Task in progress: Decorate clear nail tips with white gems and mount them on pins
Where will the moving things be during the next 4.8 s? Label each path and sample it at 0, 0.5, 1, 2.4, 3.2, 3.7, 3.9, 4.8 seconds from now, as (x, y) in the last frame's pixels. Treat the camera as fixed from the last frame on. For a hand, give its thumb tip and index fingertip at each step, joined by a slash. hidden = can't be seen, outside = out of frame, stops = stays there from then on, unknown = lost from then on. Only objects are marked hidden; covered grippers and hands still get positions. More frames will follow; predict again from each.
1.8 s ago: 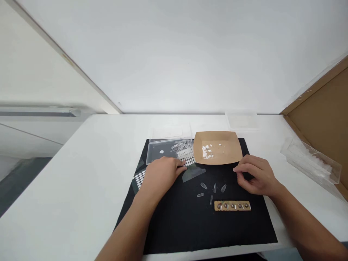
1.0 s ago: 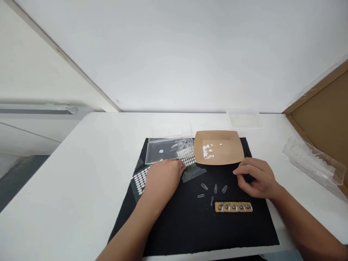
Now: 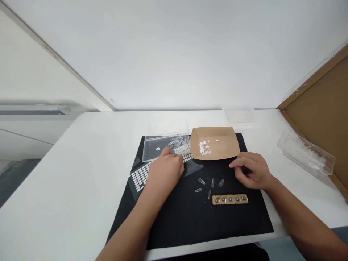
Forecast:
small white adhesive dot: hidden hidden hidden (214, 171) (218, 174) (221, 174) (219, 176) (220, 203)
left hand: (181, 161)/(178, 171) (180, 161)/(178, 170) (179, 160)/(176, 169) (213, 169)/(211, 173) (220, 175)/(215, 178) (217, 177)/(220, 175) (219, 190)/(219, 181) (220, 207)/(221, 206)
right hand: (237, 167)/(232, 168) (237, 167)/(231, 169) (237, 168)/(231, 169) (220, 182)/(220, 174) (220, 179)/(220, 178) (224, 173)/(223, 176) (224, 178)/(223, 179) (226, 205)/(223, 204)

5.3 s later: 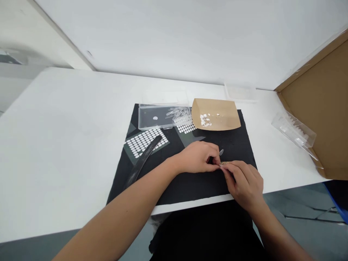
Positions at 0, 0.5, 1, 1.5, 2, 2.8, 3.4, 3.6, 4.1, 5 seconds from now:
left hand: (218, 167)/(218, 169) (217, 167)/(217, 169) (217, 167)/(217, 169) (217, 167)/(217, 169) (217, 167)/(216, 169) (217, 168)/(216, 169) (216, 168)/(215, 168) (216, 169)/(215, 168) (215, 170)/(214, 168) (186, 133)/(180, 134)
right hand: (225, 169)/(222, 167) (225, 168)/(222, 167) (225, 168)/(221, 166) (225, 167)/(220, 167) (225, 169)/(220, 170) (224, 167)/(221, 163) (225, 161)/(223, 166) (225, 160)/(221, 166) (225, 161)/(222, 168) (230, 136)/(226, 128)

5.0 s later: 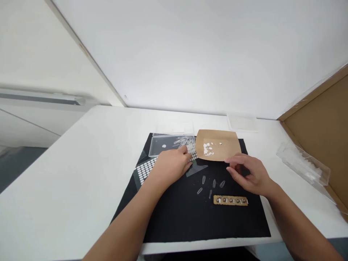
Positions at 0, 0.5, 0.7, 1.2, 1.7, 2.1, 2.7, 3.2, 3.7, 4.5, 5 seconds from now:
small white adhesive dot: hidden hidden hidden hidden hidden hidden (217, 170) (218, 171) (219, 172) (229, 200) (228, 200)
left hand: (190, 161)/(185, 162) (188, 160)/(187, 165) (188, 160)/(185, 166) (187, 159)/(184, 165) (187, 157)/(186, 161) (186, 157)/(184, 161) (220, 169)/(215, 173) (223, 170)/(215, 174) (221, 172)/(217, 175) (226, 208)/(229, 195) (229, 203)/(226, 202)
right hand: (230, 170)/(225, 163) (229, 170)/(223, 163) (228, 171)/(221, 164) (227, 171)/(220, 168) (226, 173)/(220, 171) (224, 174)/(218, 170) (219, 176)/(219, 171) (221, 175)/(220, 174) (222, 175)/(223, 177) (235, 202)/(233, 202) (235, 203)/(233, 203)

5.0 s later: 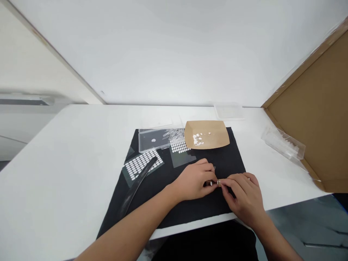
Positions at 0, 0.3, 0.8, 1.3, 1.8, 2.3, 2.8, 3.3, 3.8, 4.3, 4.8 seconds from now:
left hand: (219, 185)/(217, 185) (217, 184)/(216, 185) (218, 184)/(216, 186) (218, 185)/(216, 186) (218, 184)/(216, 186) (217, 184)/(216, 185) (215, 184)/(215, 185) (214, 184)/(214, 186) (217, 188)/(215, 185) (181, 148)/(179, 150) (176, 150)/(172, 155)
right hand: (224, 183)/(222, 184) (223, 183)/(221, 184) (223, 184)/(221, 184) (223, 184)/(220, 184) (222, 183)/(220, 186) (221, 185)/(224, 193) (220, 181)/(221, 184) (219, 181)/(221, 189) (235, 168)/(236, 175) (248, 160)/(248, 167) (247, 161)/(248, 169)

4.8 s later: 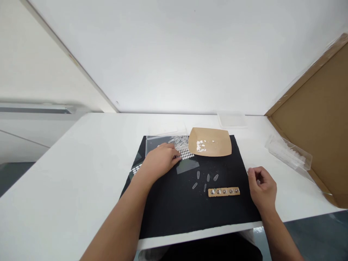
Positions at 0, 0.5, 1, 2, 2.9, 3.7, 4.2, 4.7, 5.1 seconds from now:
small white adhesive dot: hidden hidden hidden hidden hidden (206, 166) (220, 182) (222, 185) (224, 189)
left hand: (180, 157)/(177, 162) (177, 158)/(175, 164) (177, 158)/(174, 164) (180, 158)/(177, 164) (178, 157)/(178, 160) (207, 164)/(203, 165) (225, 184)/(217, 183) (225, 189)/(219, 187) (226, 190)/(223, 192)
right hand: (250, 169)/(251, 178) (249, 170)/(251, 178) (248, 170)/(250, 178) (247, 170)/(249, 179) (246, 171)/(248, 178) (241, 182)/(241, 188) (222, 188)/(220, 184) (225, 190)/(223, 190) (229, 192)/(227, 196)

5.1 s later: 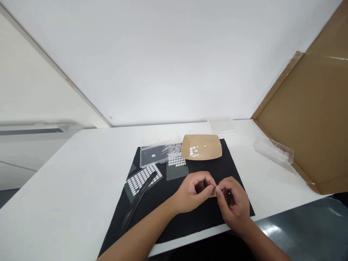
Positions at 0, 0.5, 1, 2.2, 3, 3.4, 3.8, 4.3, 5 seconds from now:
small white adhesive dot: (215, 188) (225, 187) (220, 190) (220, 191) (220, 191) (220, 191) (219, 191) (219, 192) hidden
left hand: (216, 188)/(215, 191) (220, 201)/(219, 188) (219, 194)/(216, 196) stops
right hand: (219, 190)/(218, 194) (228, 190)/(225, 190) (226, 192)/(223, 190) (225, 192)/(222, 191) (225, 192)/(222, 191) (224, 192)/(221, 191) (224, 192)/(221, 191) (224, 193)/(220, 194) (222, 189)/(222, 192)

